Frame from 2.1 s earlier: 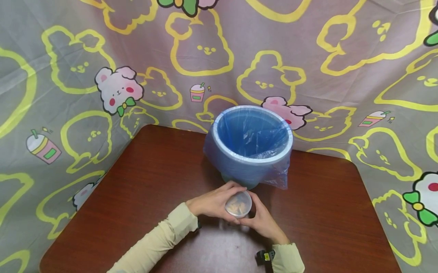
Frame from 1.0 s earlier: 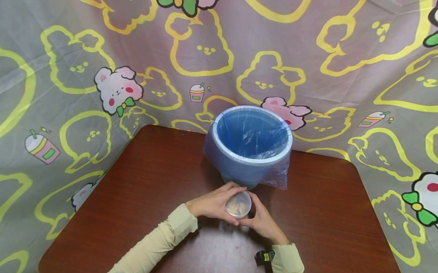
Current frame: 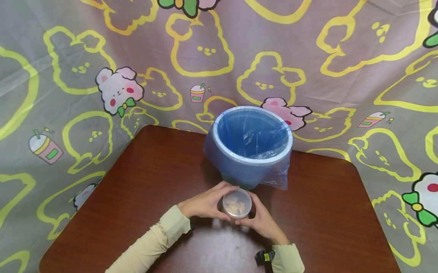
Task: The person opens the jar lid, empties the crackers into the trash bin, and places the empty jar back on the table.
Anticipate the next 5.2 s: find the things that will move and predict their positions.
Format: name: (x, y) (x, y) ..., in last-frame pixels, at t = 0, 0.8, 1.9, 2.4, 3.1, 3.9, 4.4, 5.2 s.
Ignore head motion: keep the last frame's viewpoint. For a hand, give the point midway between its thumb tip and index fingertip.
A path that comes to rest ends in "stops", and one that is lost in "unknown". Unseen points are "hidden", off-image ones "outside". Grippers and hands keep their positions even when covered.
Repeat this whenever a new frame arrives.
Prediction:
left hand: (234, 205) (230, 202) (228, 200) (228, 199) (233, 203) (239, 206) (242, 208) (244, 208)

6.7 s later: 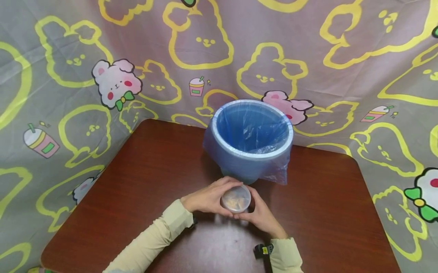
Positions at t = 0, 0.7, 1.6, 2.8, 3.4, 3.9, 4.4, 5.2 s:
left hand: (237, 201) (232, 198) (227, 195) (242, 202) (244, 203) (246, 203) (245, 204) (238, 202)

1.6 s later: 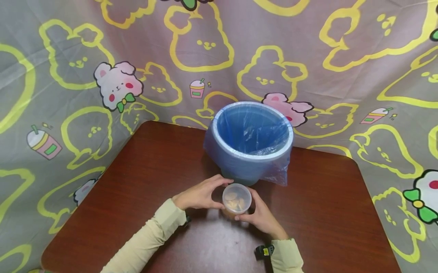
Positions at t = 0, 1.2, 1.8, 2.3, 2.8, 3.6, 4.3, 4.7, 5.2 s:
left hand: (228, 196) (242, 203) (245, 204) (247, 204) (246, 205) (238, 203) (232, 199) (229, 197) (229, 196)

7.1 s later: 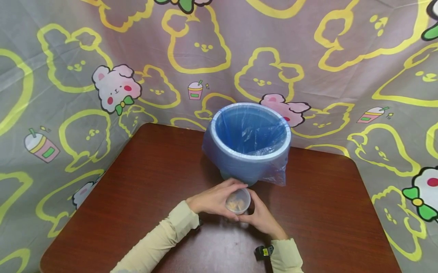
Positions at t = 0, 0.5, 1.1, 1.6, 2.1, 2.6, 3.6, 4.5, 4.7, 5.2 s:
left hand: (242, 203) (243, 205) (243, 205) (238, 203) (233, 202) (229, 199) (234, 201) (241, 204) stops

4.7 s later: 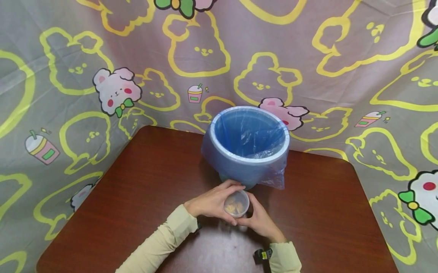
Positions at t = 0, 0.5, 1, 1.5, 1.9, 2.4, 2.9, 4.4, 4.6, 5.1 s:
left hand: (240, 207) (241, 208) (240, 208) (239, 207) (237, 206) (234, 206) (233, 206) (228, 201) (228, 201) (231, 202)

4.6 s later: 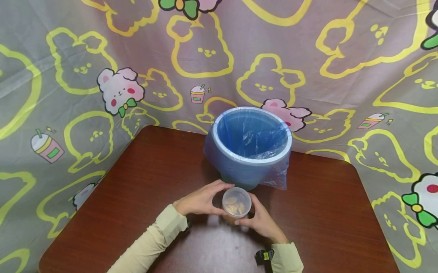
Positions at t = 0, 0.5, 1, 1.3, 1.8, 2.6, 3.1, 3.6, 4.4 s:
left hand: (230, 201) (233, 203) (239, 205) (241, 206) (243, 207) (241, 207) (237, 205) (232, 204) (229, 201)

